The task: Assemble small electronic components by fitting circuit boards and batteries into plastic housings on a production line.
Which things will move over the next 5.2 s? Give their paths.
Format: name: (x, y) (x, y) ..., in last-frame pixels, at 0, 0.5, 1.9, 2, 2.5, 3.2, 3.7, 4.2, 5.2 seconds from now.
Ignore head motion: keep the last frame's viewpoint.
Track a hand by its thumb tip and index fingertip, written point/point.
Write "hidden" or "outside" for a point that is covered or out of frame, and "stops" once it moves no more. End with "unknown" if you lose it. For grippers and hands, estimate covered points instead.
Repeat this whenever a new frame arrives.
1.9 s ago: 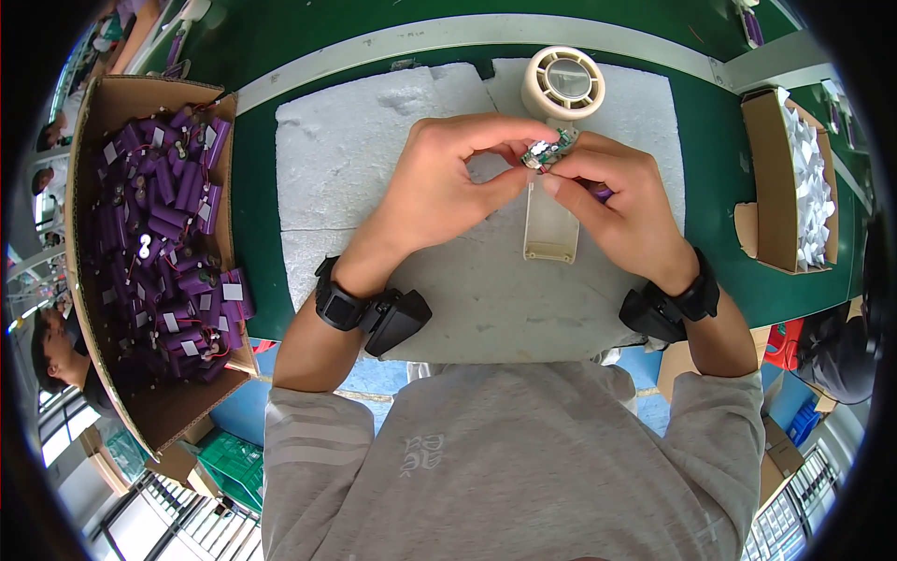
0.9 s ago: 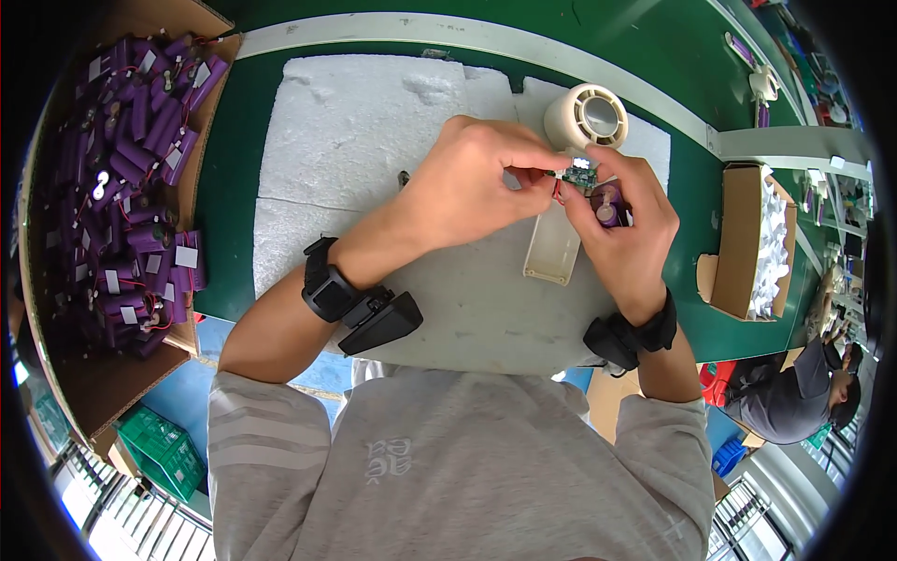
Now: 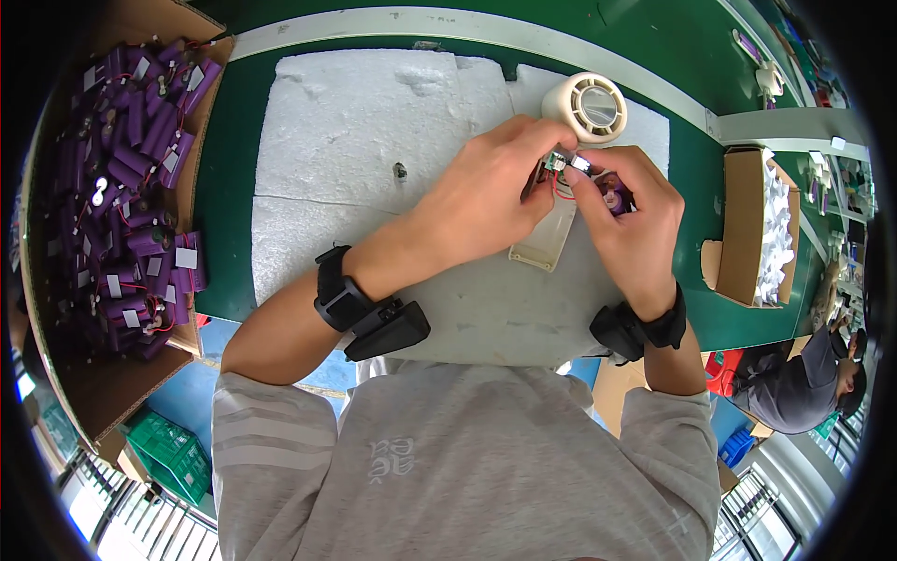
cream plastic fan housing: (562, 175) (560, 170) (562, 169) (563, 170) (558, 174) (539, 146) stops
small green circuit board: (563, 163) (558, 169) (566, 167) (567, 169) (566, 162) (536, 146) (532, 149) (535, 149) (539, 145)
purple two-cell battery pack: (614, 196) (608, 202) (611, 199) (613, 200) (614, 199) (603, 198) (584, 178) stops
left hand: (544, 187)/(570, 142) (545, 192)/(571, 152) (546, 192)/(554, 149) (545, 192)/(555, 151) (547, 181)/(576, 149) (513, 156)/(553, 140) (507, 160)/(544, 133) (504, 164)/(544, 141) (519, 156)/(556, 132)
right hand: (572, 175)/(583, 151) (570, 184)/(576, 164) (580, 176)/(586, 154) (579, 179)/(587, 156) (579, 174)/(589, 162) (599, 193)/(585, 175) (600, 198)/(608, 188) (602, 201)/(607, 191) (606, 187)/(611, 182)

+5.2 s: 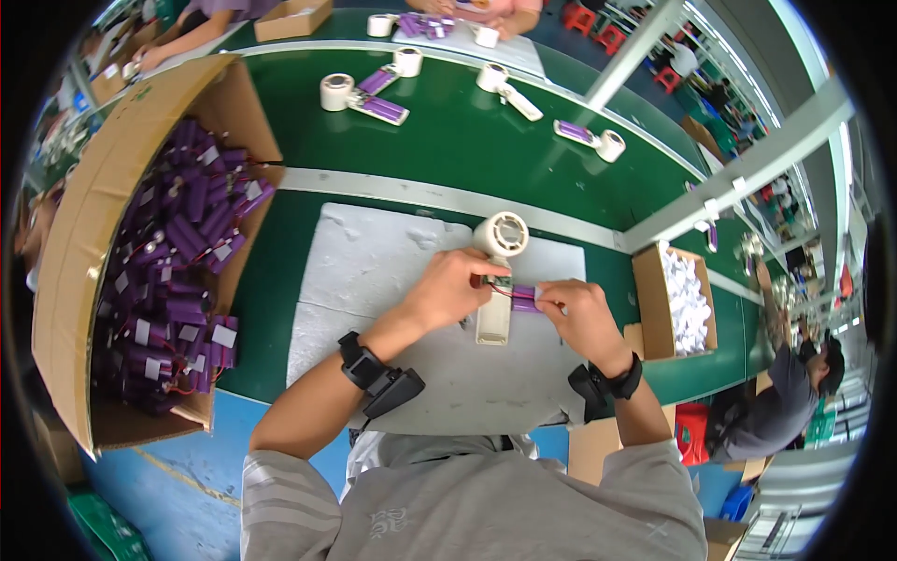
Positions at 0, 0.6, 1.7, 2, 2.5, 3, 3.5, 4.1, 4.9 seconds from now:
purple two-cell battery pack: (531, 299) (535, 297) (538, 323) (521, 326) (496, 321) (497, 320) (495, 321) (495, 314) (502, 299)
left hand: (483, 291)/(507, 272) (482, 291)/(506, 273) (489, 295)/(503, 274) (488, 293)/(502, 274) (483, 288)/(504, 275) (488, 288)/(509, 274) (498, 300)/(508, 277) (490, 317)/(502, 281) (494, 305)/(506, 264)
right hand: (544, 304)/(547, 300) (632, 278)/(639, 268) (552, 365)/(514, 294) (527, 370)/(509, 300) (495, 357)/(496, 299) (501, 355)/(499, 315) (497, 355)/(500, 319) (493, 347)/(506, 289) (492, 329)/(505, 280)

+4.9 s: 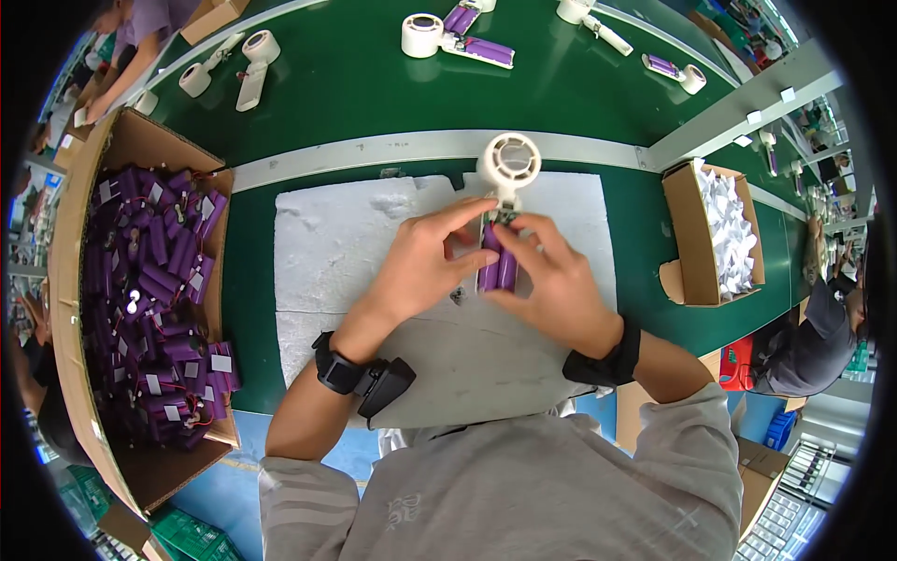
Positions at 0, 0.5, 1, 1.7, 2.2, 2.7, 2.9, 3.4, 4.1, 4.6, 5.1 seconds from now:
cream plastic fan housing: (503, 208) (688, 87) (688, 87) (688, 87) (688, 87) (688, 87) (688, 87) hidden hidden hidden hidden
purple two-cell battery pack: (498, 259) (668, 82) (668, 82) (668, 82) (668, 82) (668, 82) (668, 82) hidden hidden hidden hidden
cream plastic fan housing: (591, 22) (592, 22) (606, 35) (632, 183) (648, 203) stops
cream plastic fan housing: (255, 69) (255, 69) (255, 69) (255, 69) (255, 69) (333, 110) (427, 178) (500, 249) stops
small green circuit board: hidden hidden hidden hidden hidden (354, 107) (435, 177) (464, 267) (484, 264) (488, 258) (486, 254)
left hand: (492, 264)/(499, 211) (486, 243)/(493, 215) (485, 227)/(491, 215) (469, 195)/(474, 188) (314, 138)/(294, 119) (262, 190)/(251, 164) (252, 192)/(249, 166) (273, 146)/(268, 117) (491, 291)/(492, 258) (476, 274)/(499, 242) (469, 267)/(487, 258)
right hand: (498, 289)/(501, 231) (610, 48)/(625, 38) (616, 55)/(622, 48) (640, 235)/(638, 225) (367, 102)/(355, 72) (394, 132)/(407, 114) (491, 216)/(506, 199) (524, 270)/(512, 275) (511, 270)/(521, 253) (510, 275)/(511, 258) (506, 276)/(512, 265)

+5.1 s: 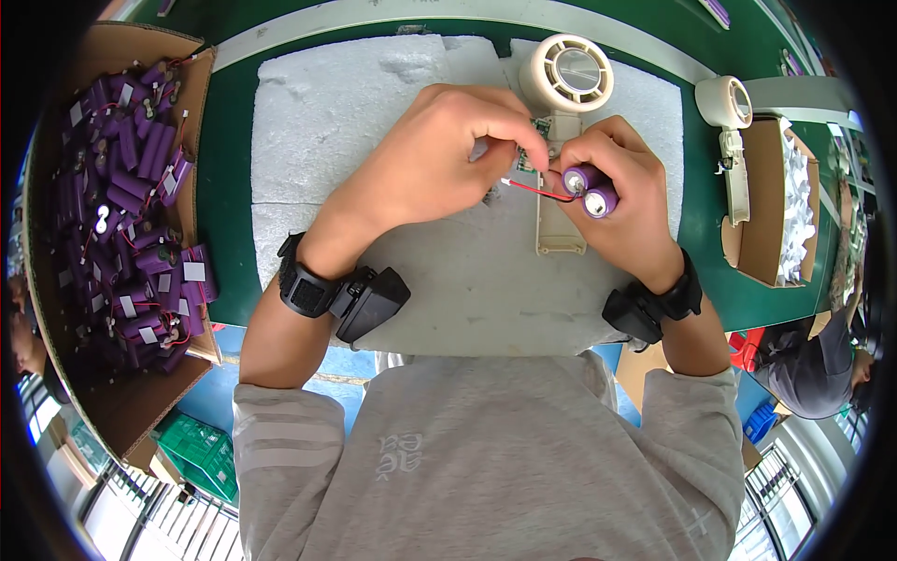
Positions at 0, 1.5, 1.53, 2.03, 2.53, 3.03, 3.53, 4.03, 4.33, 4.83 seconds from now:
cream plastic fan housing: (563, 143) (563, 143) (563, 143) (563, 143) (563, 143) (563, 143) (563, 143) (563, 143) (555, 161) (553, 159)
small green circuit board: (533, 147) hidden hidden (517, 145) (521, 141) (553, 143) (560, 145) (566, 148) (552, 143) (552, 155)
purple two-cell battery pack: (590, 189) (601, 196) (602, 195) (604, 198) (604, 196) (599, 190) (605, 176) (604, 174) (611, 173) (609, 180)
left hand: (507, 161)/(534, 153) (543, 158)/(534, 156) (541, 160)/(534, 155) (506, 180)/(532, 140) (515, 173)/(532, 131) (517, 159)/(561, 119) (514, 157)/(552, 133) (521, 163)/(554, 135) (527, 165)/(549, 120) (532, 174)/(555, 135)
right hand: (553, 181)/(565, 169) (557, 171)/(560, 157) (556, 172)/(560, 160) (549, 185)/(560, 181) (557, 178)/(563, 177) (558, 165)/(575, 131) (558, 161)/(577, 128) (555, 161)/(576, 125) (562, 156)/(577, 133) (567, 163)/(574, 143)

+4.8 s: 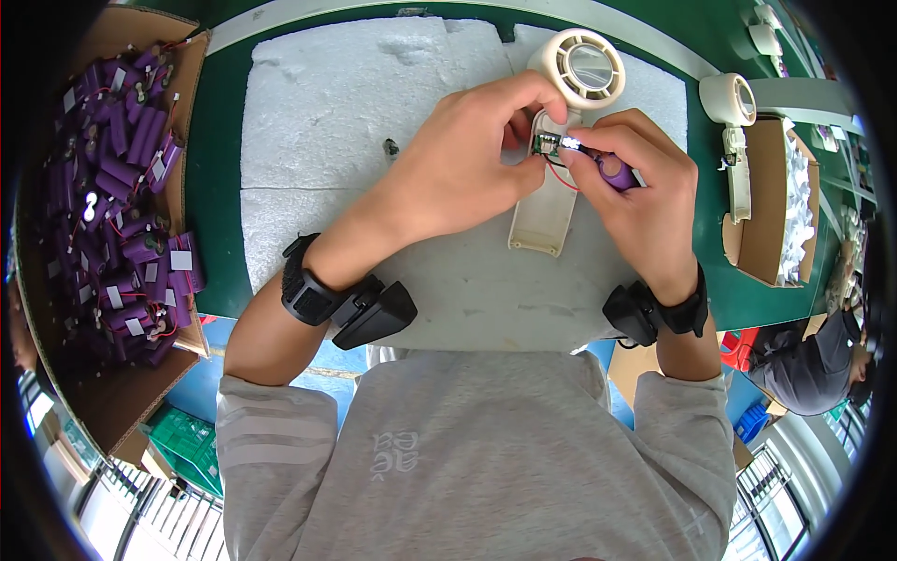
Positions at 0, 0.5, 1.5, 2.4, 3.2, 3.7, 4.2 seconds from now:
cream plastic fan housing: (558, 144) (559, 145) (555, 136) (535, 110) (538, 110) (534, 106) (532, 106)
small green circuit board: (555, 143) (565, 145) (561, 139) (539, 111) (545, 110) (539, 108) (530, 110)
purple two-cell battery pack: (614, 170) (613, 182) (620, 186) (590, 150) (590, 152) (597, 147) (591, 143)
left hand: (533, 161)/(558, 123) (535, 166)/(558, 125) (534, 134)/(571, 122) (505, 126)/(548, 103) (517, 122)/(552, 97) (511, 124)/(542, 97) (520, 122)/(550, 92)
right hand: (570, 152)/(578, 131) (576, 154)/(581, 132) (606, 173)/(598, 159) (608, 168)/(613, 154) (611, 161)/(617, 153) (722, 152)/(730, 129) (585, 157)/(578, 97)

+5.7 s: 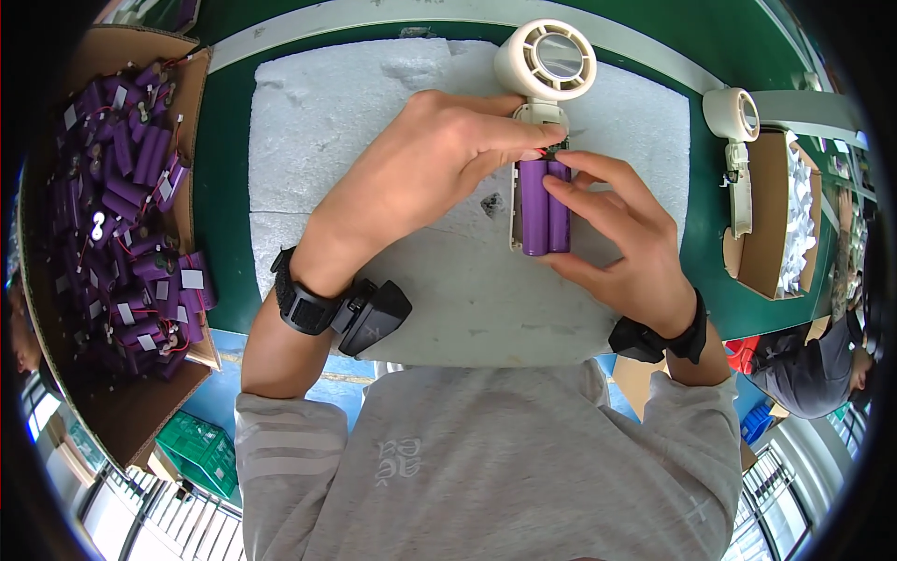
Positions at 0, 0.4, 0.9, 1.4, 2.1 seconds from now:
cream plastic fan housing: (541, 132) (547, 126) (549, 126) (548, 125) outside
small green circuit board: (552, 147) (555, 149) (549, 143) (548, 140) outside
purple two-cell battery pack: (545, 206) (546, 202) (544, 197) (541, 194) outside
left hand: (521, 154)/(561, 129) (524, 157)/(559, 128) (519, 199)/(555, 131) (533, 196)/(554, 132) (492, 103)/(495, 50)
right hand: (553, 255)/(547, 184) (548, 251)/(545, 196) (536, 240)/(552, 191) (546, 243)/(543, 159) outside

